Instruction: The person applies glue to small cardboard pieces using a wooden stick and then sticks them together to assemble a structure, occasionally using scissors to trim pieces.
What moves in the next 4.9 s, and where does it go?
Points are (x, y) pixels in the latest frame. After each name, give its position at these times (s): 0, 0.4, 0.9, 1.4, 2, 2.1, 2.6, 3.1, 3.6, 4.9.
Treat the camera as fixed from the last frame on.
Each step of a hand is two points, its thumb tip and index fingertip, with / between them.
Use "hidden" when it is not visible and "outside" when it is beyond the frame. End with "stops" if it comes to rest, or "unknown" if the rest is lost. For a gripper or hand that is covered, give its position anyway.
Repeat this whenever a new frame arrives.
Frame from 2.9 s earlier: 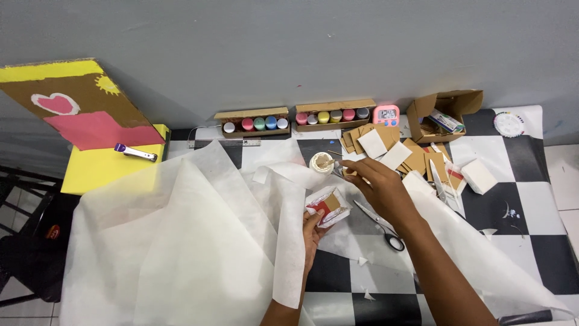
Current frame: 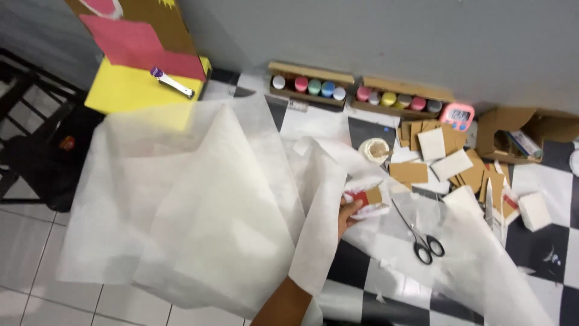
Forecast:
wooden glue stick: (383, 152) (383, 152) (396, 154) (411, 141) (400, 152) stops
red and brown cardboard piece wrapped in white: (366, 200) (382, 186) (389, 194) (387, 193) (385, 201) (385, 201) (384, 203) (391, 202) (392, 202) (387, 208)
left hand: (365, 198)/(352, 188) (375, 189)/(364, 186) (387, 198)/(377, 179) (384, 198)/(376, 178) (377, 202)/(378, 194) (377, 203)/(379, 193) (386, 205)/(386, 192) (386, 210)/(386, 196) (385, 210)/(383, 197) (380, 204)/(375, 189)
right hand: (354, 319)/outside (413, 222)/(408, 219) (409, 161)/(416, 149) (430, 160)/(430, 145) (390, 219)/(393, 207) (389, 219)/(392, 208) (390, 214)/(395, 219) (394, 211)/(393, 217) (400, 216)/(393, 213) (391, 226)/(386, 219)

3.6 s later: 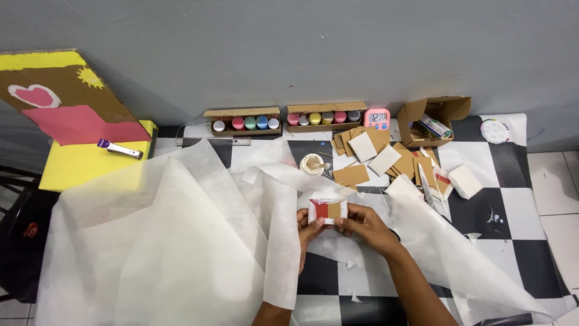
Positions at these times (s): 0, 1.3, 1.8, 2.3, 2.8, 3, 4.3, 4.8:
red and brown cardboard piece wrapped in white: (327, 211) (325, 217) (330, 226) (324, 227) (320, 227) stops
left hand: (322, 220)/(321, 209) (318, 215)/(313, 204) (323, 223)/(321, 209) (319, 219)/(318, 209) (318, 212)/(312, 211) (319, 212)/(313, 210) (314, 211)/(308, 209) (312, 213)/(307, 208)
right hand: (336, 221)/(332, 220) (329, 233)/(326, 227) (341, 217)/(341, 224) (328, 221)/(332, 225) (328, 228)/(328, 225) stops

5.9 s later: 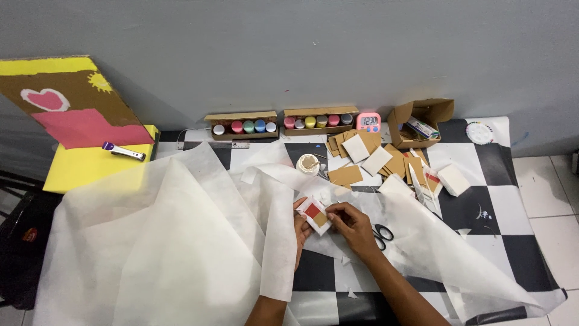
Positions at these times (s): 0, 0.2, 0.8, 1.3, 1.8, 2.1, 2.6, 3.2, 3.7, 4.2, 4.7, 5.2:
red and brown cardboard piece wrapped in white: (315, 215) (317, 214) (318, 211) (315, 206) (314, 208) (318, 207) (340, 187) (392, 157) stops
plain brown cardboard rectangle: (345, 176) (345, 176) (345, 176) (345, 176) (345, 176) (345, 176) (345, 176) (345, 176) (349, 175) (315, 200) (318, 199) (322, 194)
black-handled scissors: (379, 234) (379, 234) (379, 234) (379, 234) (379, 234) (379, 234) (379, 234) (379, 234) (379, 234) (379, 234) (362, 223) (368, 219)
left hand: (305, 213)/(306, 198) (305, 212)/(306, 196) (304, 207)/(306, 194) (303, 206)/(304, 194) (302, 209)/(299, 198) (305, 207)/(307, 194) (309, 209)/(311, 201) (304, 208)/(310, 213) (311, 212)/(313, 206) (315, 206)/(309, 200) (320, 201)/(314, 195) (322, 194)/(319, 189)
right hand: (330, 216)/(326, 212) (331, 215)/(327, 210) (331, 213)/(326, 209) (329, 214)/(323, 205) (339, 219)/(326, 205) (337, 217)/(334, 209) (357, 200)/(357, 194) (358, 177)/(355, 163) (351, 178)/(345, 179) (362, 228)/(360, 213) (370, 248)/(366, 229) (363, 254)/(358, 228)

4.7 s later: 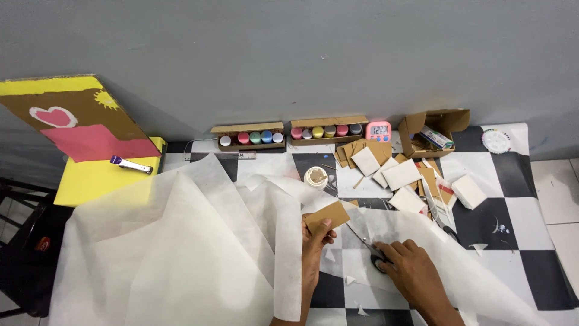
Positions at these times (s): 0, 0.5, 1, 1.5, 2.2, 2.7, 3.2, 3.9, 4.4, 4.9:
plain brown cardboard rectangle: (326, 217) (329, 214) (336, 219) (333, 219) (339, 224) (343, 227) (347, 231) (339, 226) (338, 228) (335, 229)
black-handled scissors: (372, 249) (381, 252) (374, 252) (367, 251) (369, 240) (388, 229) (384, 222) (378, 245) (377, 246) (372, 249)
left hand: (327, 221)/(322, 213) (329, 215)/(327, 208) (339, 221)/(334, 221) (336, 220)/(331, 218) (345, 225)/(340, 222) (344, 230)/(342, 226) (346, 229)/(352, 226) (346, 229)/(342, 239) (345, 233)/(341, 241) (343, 232)/(335, 241)
right hand: (380, 265)/(375, 245) (373, 275)/(367, 246) (359, 265)/(348, 247) (352, 262)/(344, 239) (354, 257)/(355, 235) (364, 242)/(364, 224) (355, 238)/(357, 229) (365, 275)/(350, 247) (364, 277)/(349, 242) (357, 277)/(350, 247)

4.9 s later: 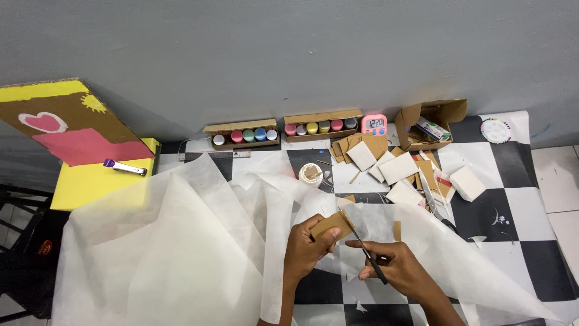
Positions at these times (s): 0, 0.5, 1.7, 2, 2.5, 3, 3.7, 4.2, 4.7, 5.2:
plain brown cardboard rectangle: (331, 227) (342, 239) (317, 220) (317, 221) (316, 223) (317, 223) (319, 226) stops
black-handled scissors: (365, 250) (369, 241) (363, 226) (360, 217) stops
left hand: (339, 230)/(331, 239) (347, 238)/(341, 245) (305, 220)/(321, 206) (307, 222)/(322, 207) (309, 223)/(321, 208) (309, 223)/(322, 209) (314, 226)/(328, 215) stops
right hand: (355, 275)/(347, 244) (357, 257)/(356, 241) (376, 227)/(371, 228) (377, 227)/(377, 241) (357, 231)/(362, 248) (339, 239)/(338, 240) (340, 229)/(341, 239) (339, 235)/(339, 236) (358, 219)/(362, 237) (350, 229)/(342, 232)

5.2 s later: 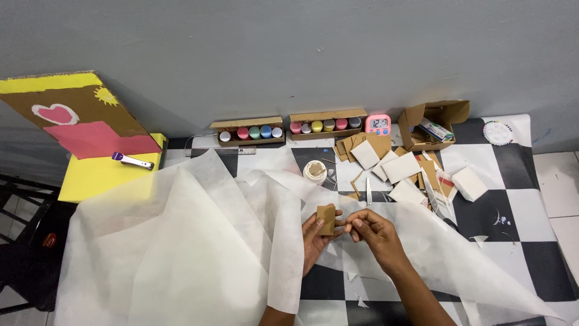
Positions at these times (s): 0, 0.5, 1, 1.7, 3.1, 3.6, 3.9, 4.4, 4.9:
plain brown cardboard rectangle: (326, 220) (333, 218) (337, 221) (338, 238) (343, 216) (327, 221) (326, 225) (324, 227) (349, 206)
long white fabric sheet: (437, 248) (437, 248) (437, 248) (424, 242) (427, 246) (428, 247) (428, 248) (428, 249) (435, 252)
left hand: (322, 220)/(334, 206) (328, 216)/(334, 224) (302, 215)/(291, 203) (317, 216)/(322, 204) (317, 214)/(329, 203) (312, 218)/(333, 205) (331, 223)/(339, 211) (328, 223)/(336, 207) (334, 221)/(334, 207)
right hand: (354, 220)/(346, 224) (361, 217)/(363, 212) (349, 220)/(341, 211) (345, 233)/(343, 239) (356, 223)/(357, 222) (341, 227)/(341, 218) (340, 230)/(342, 221) (330, 241)/(337, 218) (359, 219)/(360, 213)

